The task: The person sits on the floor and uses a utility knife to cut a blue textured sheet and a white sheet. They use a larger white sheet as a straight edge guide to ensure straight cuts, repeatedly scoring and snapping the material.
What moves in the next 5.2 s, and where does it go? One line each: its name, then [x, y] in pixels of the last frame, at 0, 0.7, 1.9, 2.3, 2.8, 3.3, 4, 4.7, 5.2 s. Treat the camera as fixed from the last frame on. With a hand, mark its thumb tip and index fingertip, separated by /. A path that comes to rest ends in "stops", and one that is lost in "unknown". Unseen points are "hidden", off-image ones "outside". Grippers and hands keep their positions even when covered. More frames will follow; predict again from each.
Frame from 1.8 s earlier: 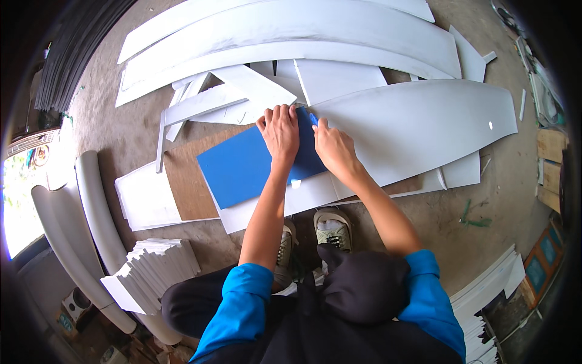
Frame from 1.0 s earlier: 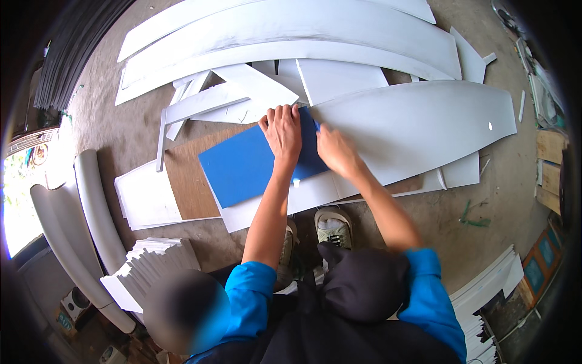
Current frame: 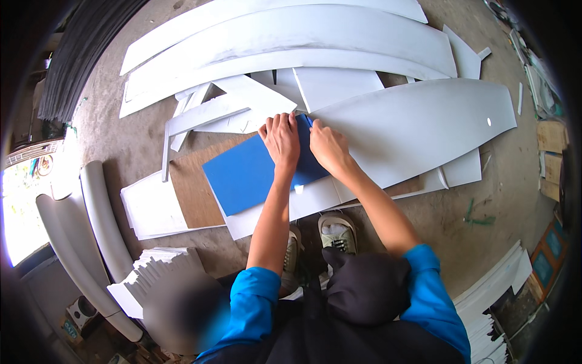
blue utility knife: [310, 122] [340, 194] [389, 44] [315, 79] [320, 116] [335, 148] [369, 132] [359, 157] [327, 152]
blue ribbed sheet: [258, 168] [258, 168] [239, 153] [246, 177] [250, 165] [258, 166] [226, 158] [253, 210] [253, 210]
long white foam sheet: [407, 129] [407, 129] [428, 92] [408, 94] [389, 84] [378, 90] [402, 81] [409, 92] [413, 89]
left hand: [291, 116]/[288, 120] [292, 115]/[285, 118] [306, 141]/[287, 108] [293, 142]/[267, 115] [265, 135]/[260, 111] [278, 111]/[260, 108] [279, 128]/[272, 105] [285, 123]/[276, 111] [290, 122]/[284, 112]
right hand: [313, 130]/[319, 131] [344, 199]/[350, 200] [387, 54]/[385, 59] [317, 92]/[318, 89] [318, 120]/[321, 124] [323, 167]/[336, 157] [357, 142]/[362, 131] [359, 179]/[365, 177] [331, 172]/[340, 164]

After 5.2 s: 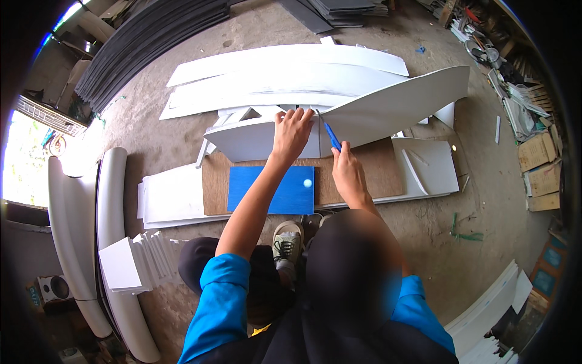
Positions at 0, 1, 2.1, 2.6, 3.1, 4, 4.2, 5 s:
blue utility knife: [333, 137] [328, 140] [332, 141] [326, 138] [323, 143] [324, 138] [326, 146] [323, 163]
left hand: [311, 122]/[309, 114] [307, 130]/[309, 119] [309, 129]/[309, 116] [308, 129]/[309, 119] [305, 129]/[306, 119] [324, 124]/[316, 121] [324, 131]/[315, 126] [324, 131]/[316, 127]
right hand: [335, 149]/[340, 148] [330, 152]/[338, 154] [333, 153]/[342, 157] [328, 149]/[336, 153] [325, 154]/[332, 154] [325, 145]/[331, 147] [329, 154]/[333, 156] [325, 172]/[329, 169]

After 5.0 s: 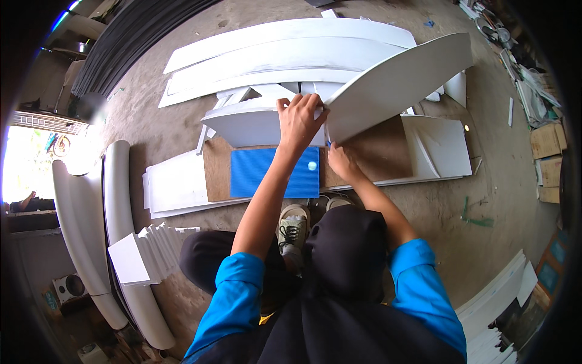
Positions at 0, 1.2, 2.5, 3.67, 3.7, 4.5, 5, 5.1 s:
blue utility knife: [328, 143] [261, 35] [288, 74] [301, 85] [302, 84] [384, 114] [361, 117] [344, 126]
blue ribbed sheet: [275, 173] [275, 173] [275, 173] [275, 173] [275, 173] [275, 182] [189, 174] [174, 177]
long white foam sheet: [393, 84] [404, 75] stops
rectangular white foam piece: hidden [257, 129] [272, 151] [285, 146] [286, 147] [314, 136] [289, 138] [276, 149]
left hand: [327, 111]/[318, 107] [214, 89]/[204, 81] [252, 94]/[239, 89] [270, 91]/[254, 83] [271, 90]/[254, 81] [259, 181]/[232, 177] [157, 197]/[155, 200] [144, 205]/[143, 208]
right hand: [330, 152]/[334, 149] [250, 63]/[255, 37] [284, 84]/[289, 78] [291, 97]/[292, 79] [293, 95]/[294, 77] [372, 114]/[374, 112] [349, 118]/[351, 118] [332, 127]/[334, 126]

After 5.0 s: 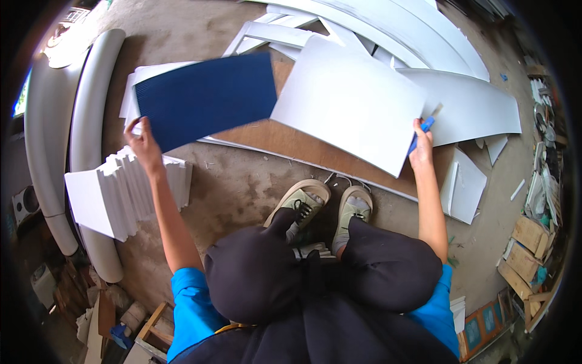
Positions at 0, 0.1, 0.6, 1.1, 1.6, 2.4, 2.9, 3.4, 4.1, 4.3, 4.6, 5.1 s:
blue utility knife: [426, 126] [405, 123] [417, 138] [392, 143] [385, 140] [386, 139] [405, 98] [387, 108] [386, 109] [416, 89] [426, 109] [420, 108]
blue ribbed sheet: [207, 98] [185, 95] [272, 95] [315, 119] [320, 120] [321, 120] [318, 123] [318, 117] [317, 112] [330, 76] [347, 84] [338, 87]
rectangular white foam piece: [348, 104] [327, 107] [335, 79] [335, 79] [335, 79] [335, 79] [336, 81] [352, 92] [361, 128] [384, 98] [398, 95] [392, 99]
left hand: [145, 116]/[141, 119] [123, 125]/[119, 127] [191, 90]/[190, 87] [257, 94]/[251, 94] [271, 107]/[253, 98] [277, 115]/[250, 101] [273, 130]/[246, 121] [281, 114]/[260, 97] [302, 96]/[285, 85] [306, 73]/[289, 56] [308, 79]/[289, 54] [304, 85]/[286, 61]
right hand: [415, 119]/[413, 119] [394, 117]/[393, 115] [409, 131]/[405, 125] [379, 140]/[382, 135] [373, 136]/[376, 135] [375, 135]/[378, 134] [395, 97]/[398, 99] [381, 109]/[383, 104] [376, 105]/[388, 102] [401, 81]/[409, 79] [411, 92]/[416, 97] [407, 95]/[412, 96]

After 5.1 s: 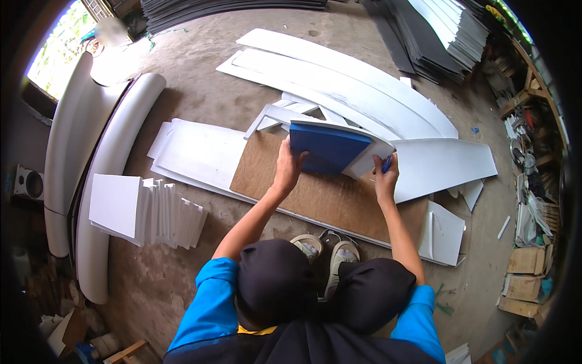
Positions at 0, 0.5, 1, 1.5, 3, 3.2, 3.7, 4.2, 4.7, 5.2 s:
blue utility knife: [387, 164] [391, 180] [366, 178] [359, 176] [369, 188] [369, 187] [362, 173] [360, 176] [350, 163] [347, 165]
blue ribbed sheet: [327, 149] [315, 149] [304, 181] stops
rectangular white foam piece: [366, 159] [330, 187] [308, 212] [307, 213] [325, 210] stops
left hand: [305, 153]/[295, 135] [307, 127]/[308, 108] [310, 165]/[315, 154] [293, 167]/[285, 155] [337, 167]/[329, 152] [337, 167]/[335, 151] stops
right hand: [375, 155]/[380, 157] [382, 174]/[384, 169] [362, 177]/[359, 178] [345, 183]/[355, 183] [372, 188]/[366, 205] [369, 190]/[362, 196] [361, 176]/[358, 185] [359, 180]/[360, 171] [352, 169]/[356, 171] [348, 171]/[352, 174]

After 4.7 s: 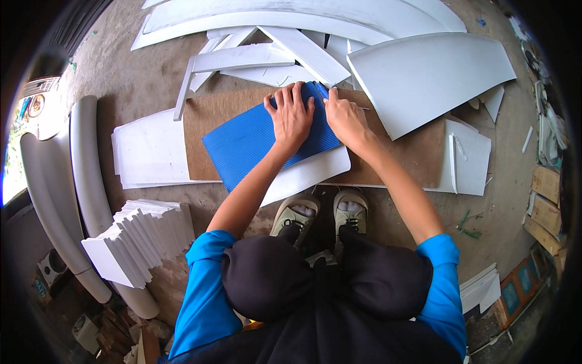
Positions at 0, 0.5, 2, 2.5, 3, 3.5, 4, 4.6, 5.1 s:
blue utility knife: [324, 92] [321, 95] [348, 163] [321, 88] [320, 89] [322, 81] [317, 86] [350, 134] [319, 89]
right hand: [328, 102]/[335, 101] [324, 104]/[332, 104] [351, 172]/[358, 170] [323, 96]/[330, 93] [325, 97]/[330, 95] [326, 88]/[332, 88] [322, 95]/[327, 93] [355, 143]/[361, 143] [324, 96]/[329, 95]

